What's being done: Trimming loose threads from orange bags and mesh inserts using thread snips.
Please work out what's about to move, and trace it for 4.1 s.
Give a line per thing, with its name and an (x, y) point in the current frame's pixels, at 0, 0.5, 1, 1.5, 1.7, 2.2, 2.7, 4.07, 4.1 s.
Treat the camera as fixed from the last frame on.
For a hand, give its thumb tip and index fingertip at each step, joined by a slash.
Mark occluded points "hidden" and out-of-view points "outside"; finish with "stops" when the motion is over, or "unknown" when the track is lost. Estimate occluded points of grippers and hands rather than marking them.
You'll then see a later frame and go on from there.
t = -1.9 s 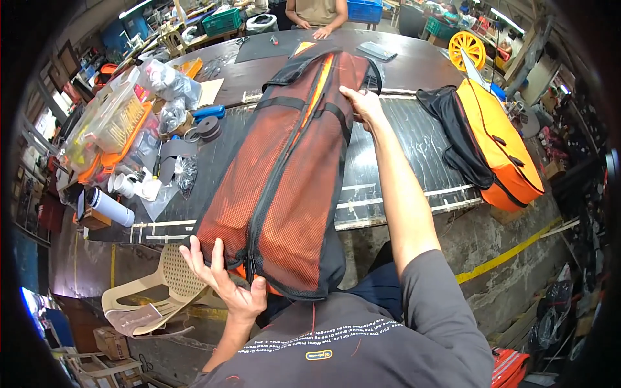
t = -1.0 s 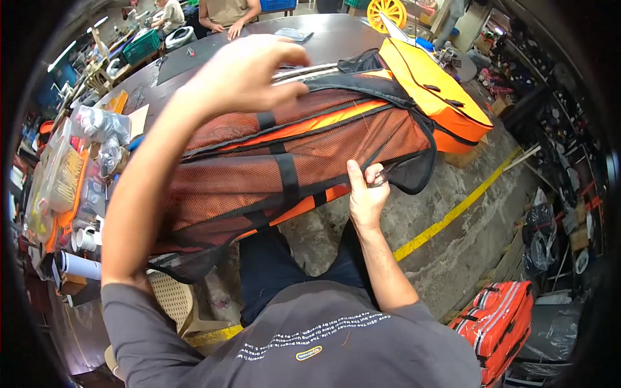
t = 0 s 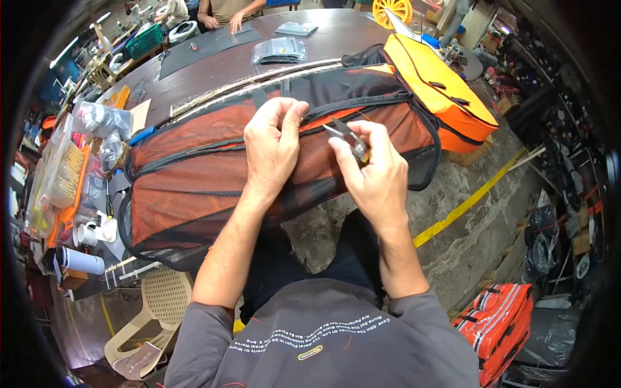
metal thread snips: (351, 140) (334, 116) (338, 115) (353, 112) (347, 100) (367, 104) (386, 108) (370, 99) (369, 99)
left hand: (303, 104)/(298, 110) (303, 93)/(297, 99) (311, 102)/(305, 103) (274, 108)/(281, 120) (268, 127)/(276, 142) (309, 134)/(300, 138) (344, 103)/(339, 99) (346, 78)/(343, 76) (346, 78)/(343, 76)
right hand: (338, 139)/(354, 130) (327, 117)/(343, 112) (331, 116)/(344, 116) (327, 120)/(347, 95) (339, 97)/(343, 88) (374, 96)/(377, 95) (370, 105)/(373, 107) (362, 97)/(372, 97) (362, 96)/(372, 97)

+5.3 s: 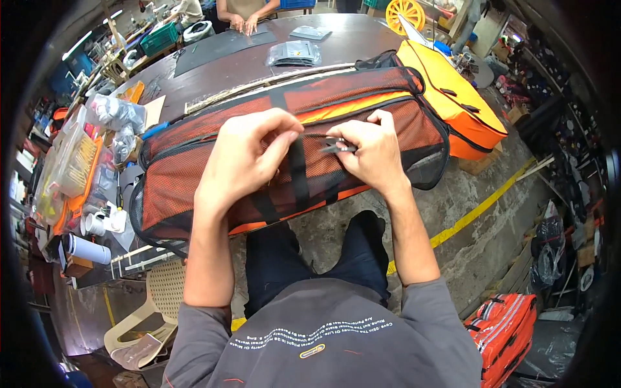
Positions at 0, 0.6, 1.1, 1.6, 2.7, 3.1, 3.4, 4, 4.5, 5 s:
metal thread snips: (340, 145) (342, 164) (350, 127) (332, 133) (330, 138) (332, 141) (339, 143) (317, 95) (320, 86) hidden
left hand: (290, 135)/(293, 131) (310, 127)/(315, 122) (305, 121)/(304, 117) (304, 122)/(304, 118) (291, 125)/(288, 118) (300, 120)/(292, 118) (293, 118)/(286, 118) (296, 127)/(289, 122) (302, 119)/(294, 121) (301, 123)/(295, 121)
right hand: (337, 144)/(334, 133) (338, 157)/(334, 148) (338, 129)/(354, 121) (323, 132)/(335, 131) (329, 139)/(326, 122) (330, 141)/(331, 131) (329, 143)/(333, 130) (311, 107)/(314, 97) (312, 104)/(318, 94) (333, 112)/(327, 102)

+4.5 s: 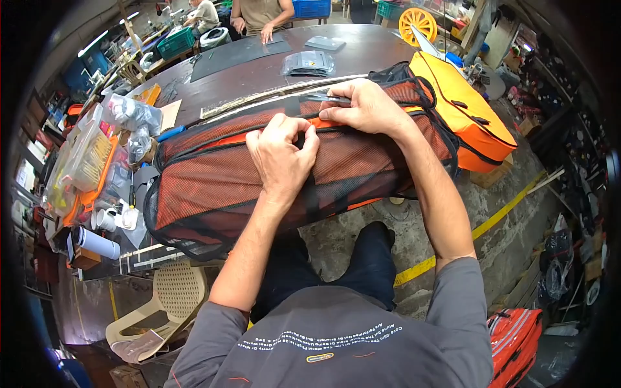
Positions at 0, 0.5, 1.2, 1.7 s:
right hand: (322, 116)/(327, 106) (341, 124)/(336, 114) (334, 123)/(329, 114) (335, 124)/(329, 114)

